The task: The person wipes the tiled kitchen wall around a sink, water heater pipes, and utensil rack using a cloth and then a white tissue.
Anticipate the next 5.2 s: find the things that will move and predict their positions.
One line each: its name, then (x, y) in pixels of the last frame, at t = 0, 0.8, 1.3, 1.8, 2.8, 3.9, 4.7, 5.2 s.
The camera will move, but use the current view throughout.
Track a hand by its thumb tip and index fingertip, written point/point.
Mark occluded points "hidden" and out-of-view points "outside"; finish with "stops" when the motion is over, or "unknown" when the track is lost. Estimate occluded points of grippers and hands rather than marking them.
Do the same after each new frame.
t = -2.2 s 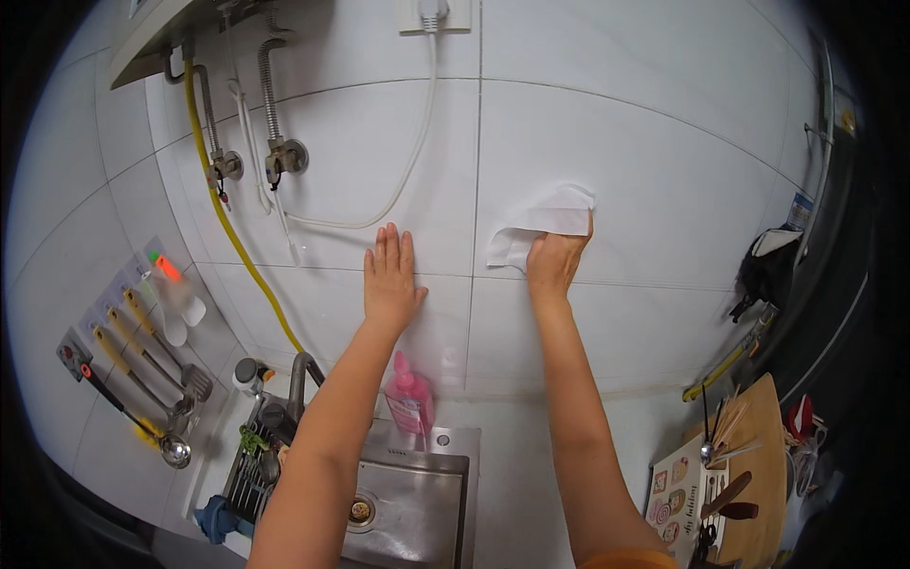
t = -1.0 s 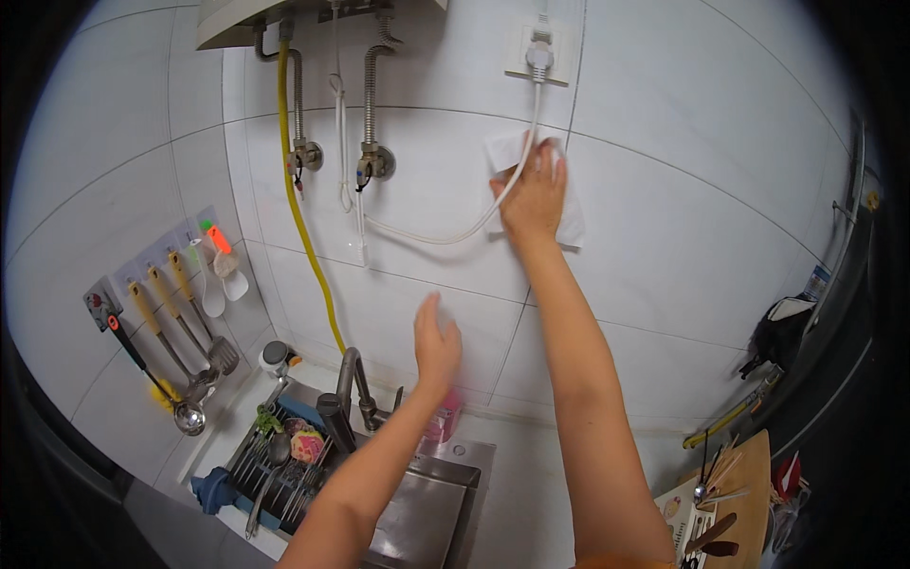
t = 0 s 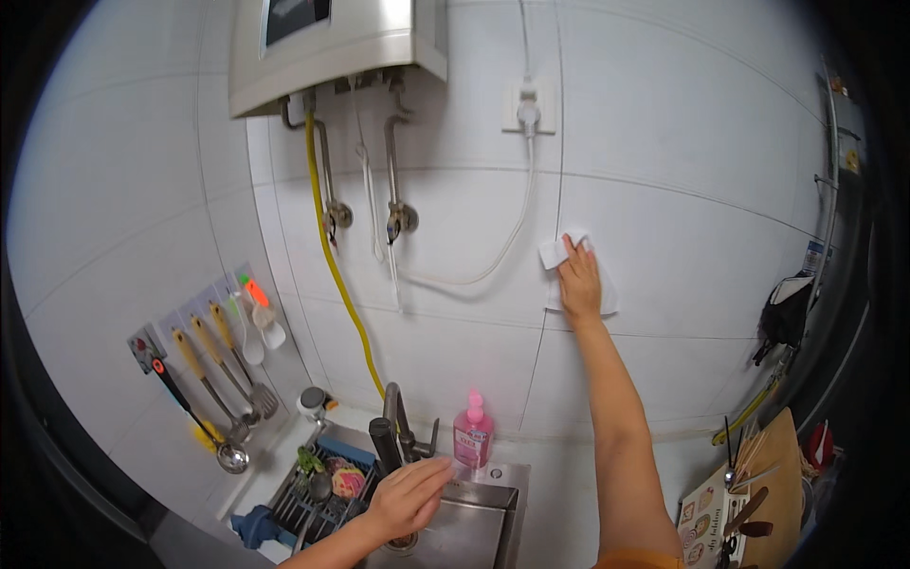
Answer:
white tissue: (573, 267) (509, 216) (483, 166) (473, 164) (486, 139) (466, 170) (385, 158) (506, 169)
left hand: (436, 493)/(452, 472) (273, 439)/(270, 426) (223, 390)/(222, 368) (252, 398)/(254, 381) (308, 352)/(311, 333) (312, 251)/(313, 226) (321, 223)/(325, 192) (322, 228)/(325, 193)
right hand: (563, 269)/(564, 265) (515, 216)/(528, 183) (478, 166)/(491, 143) (477, 164)/(483, 146) (448, 140)/(461, 127) (450, 191)/(452, 180) (398, 179)/(388, 162) (513, 188)/(505, 165)

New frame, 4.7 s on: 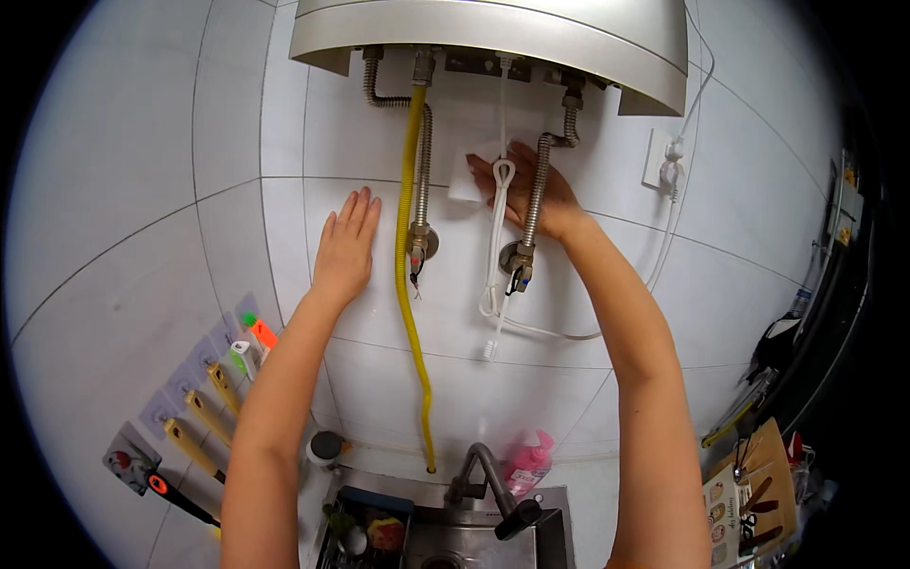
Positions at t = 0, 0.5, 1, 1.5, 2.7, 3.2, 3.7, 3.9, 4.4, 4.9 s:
white tissue: (476, 171) (610, 212) (456, 145) (483, 147) (476, 187) (474, 161) (457, 278) (411, 270) (349, 136) (294, 265)
left hand: (361, 242)/(376, 200) (362, 247)/(375, 201) (359, 249)/(379, 202) (359, 246)/(380, 202) (360, 246)/(382, 202) (359, 245)/(379, 202) (359, 405)/(363, 365) (317, 393)/(312, 354) (336, 452)/(332, 424) (332, 470)/(330, 448)
right hand: (493, 202)/(477, 176) (612, 233)/(611, 209) (459, 168)/(465, 134) (462, 163)/(473, 127) (461, 216)/(455, 190) (468, 204)/(461, 161) (459, 311)/(460, 268) (410, 313)/(405, 274) (338, 158)/(340, 121) (304, 284)/(292, 266)

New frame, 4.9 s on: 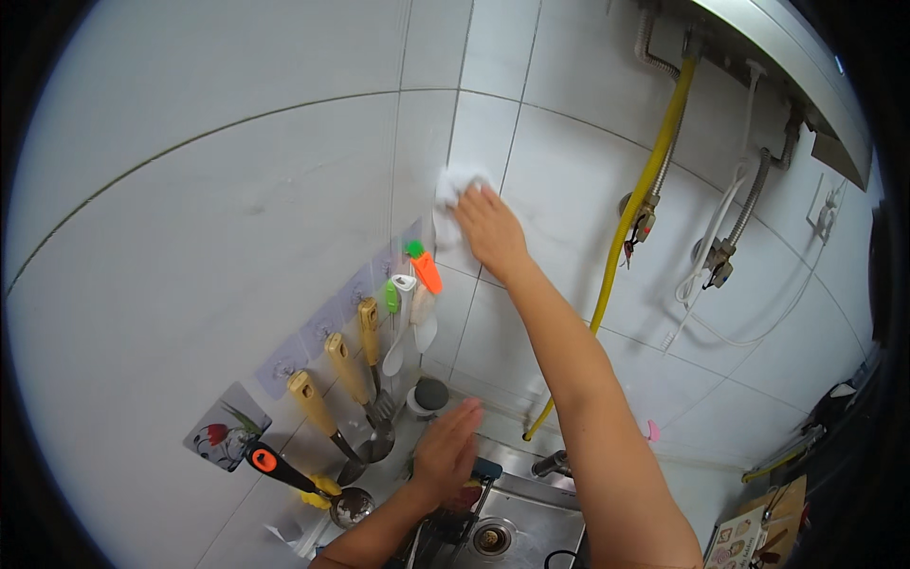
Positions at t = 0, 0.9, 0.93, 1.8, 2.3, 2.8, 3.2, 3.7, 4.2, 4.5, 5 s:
white tissue: (458, 196) (379, 188) (379, 193) (389, 166) (165, 234) (85, 319) hidden (236, 534) (217, 524) (255, 522) (171, 510)
left hand: (467, 435)/(478, 411) (458, 450)/(472, 433) (456, 449)/(469, 433) (239, 529)/(222, 513) (156, 552)/(135, 539) unknown
right hand: (467, 219)/(455, 197) (387, 220)/(379, 183) (392, 222)/(385, 187) (373, 184)/(390, 142) (158, 329)/(138, 256) (105, 406)/(78, 332) unknown

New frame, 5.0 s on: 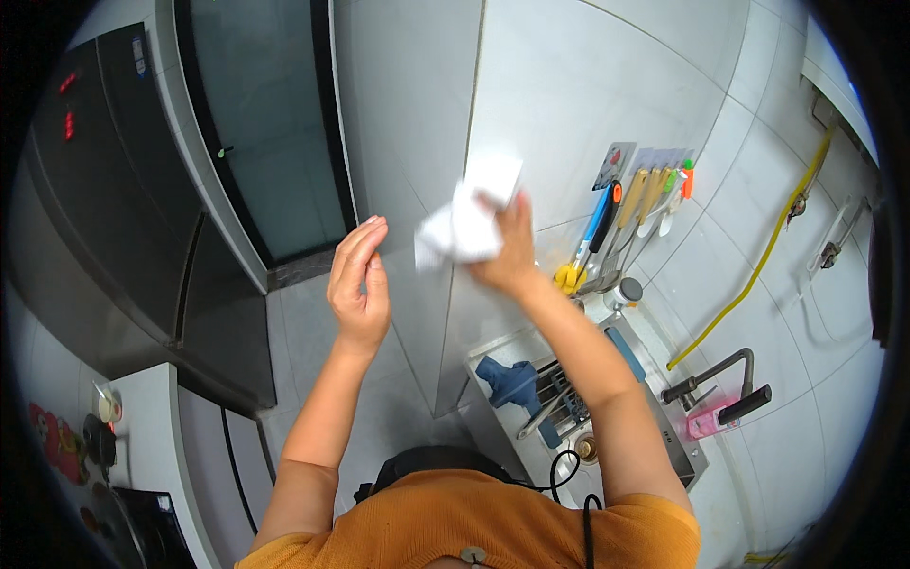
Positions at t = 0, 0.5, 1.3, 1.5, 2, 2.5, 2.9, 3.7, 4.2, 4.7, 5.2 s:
white tissue: (469, 216) (545, 172) (553, 190) (535, 260) (461, 294) (449, 235) (490, 318) (505, 332) (500, 339) (536, 318) (566, 301)
left hand: (373, 256)/(383, 227) (403, 238)/(419, 208) (429, 219)/(419, 172) (459, 226)/(443, 179) (446, 231)/(430, 181) (389, 235)/(382, 196) (380, 277)/(373, 245) (426, 332)/(429, 308) (461, 375)/(472, 356) (484, 369)/(488, 346) (497, 356)/(495, 335)
right hand: (460, 245)/(459, 208) (513, 197)/(529, 173) (523, 209)/(549, 180) (516, 265)/(546, 250) (449, 311)/(458, 299) (456, 260)/(448, 234) (471, 336)/(488, 317) (508, 319)/(516, 322) (498, 330)/(515, 325) (523, 329)/(532, 318) (513, 333)/(516, 321)

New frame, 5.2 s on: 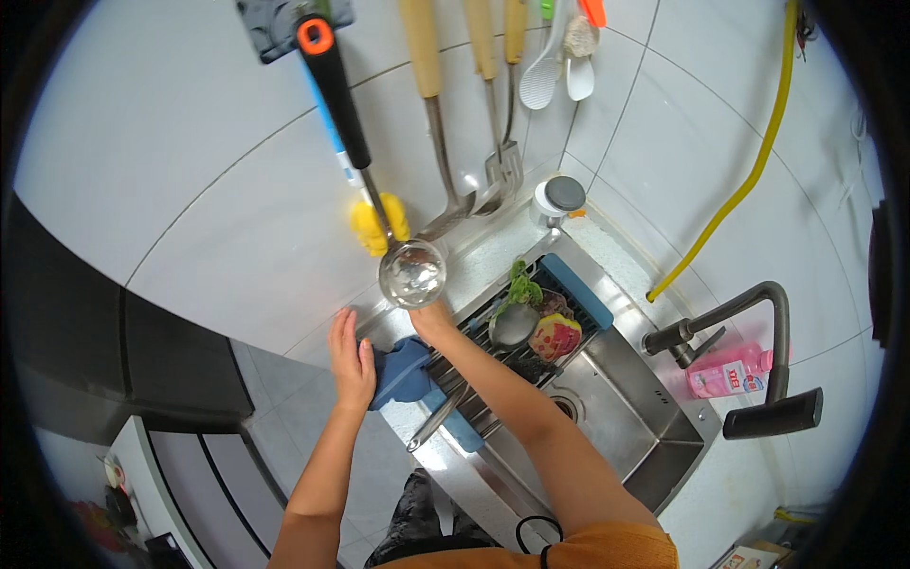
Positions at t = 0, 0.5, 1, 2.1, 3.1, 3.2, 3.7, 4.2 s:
white tissue: (473, 230) (512, 198) (498, 232) hidden (453, 245) (466, 248) (460, 253) (483, 243)
left hand: (364, 341)/(354, 314) (399, 336)/(389, 312) (392, 338)/(385, 312) (395, 351)/(393, 330) (395, 357)/(390, 337) stops
right hand: (406, 293)/(410, 274) (487, 207)/(496, 201) (479, 232)/(483, 220) (390, 304)/(401, 277) (445, 257)/(453, 250) (471, 240)/(477, 233) (469, 241)/(473, 234) (480, 230)/(485, 226)

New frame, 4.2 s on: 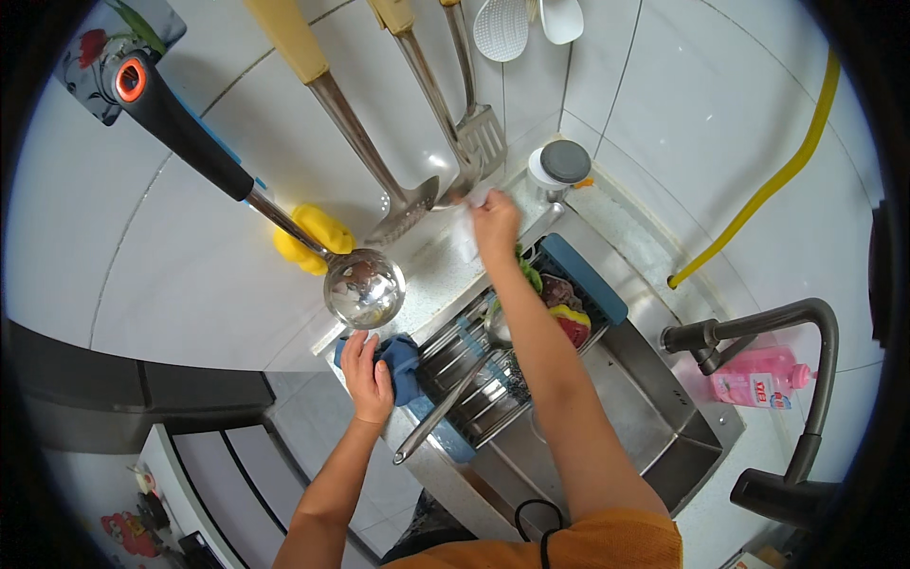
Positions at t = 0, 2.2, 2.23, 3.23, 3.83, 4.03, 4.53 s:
white tissue: (476, 223) (547, 123) (545, 124) (682, 112) (638, 146) (651, 52) (620, 99)
left hand: (383, 361)/(375, 339) (384, 360)/(390, 346) (384, 360)/(390, 345) (417, 347)/(427, 336) (521, 255)/(527, 229) (518, 239)/(522, 217) (516, 235)/(521, 212)
right hand: (472, 208)/(477, 203) (543, 134)/(546, 124) (540, 139)/(542, 128) (668, 130)/(668, 114) (632, 168)/(630, 148) (646, 105)/(646, 73) (621, 145)/(629, 113)

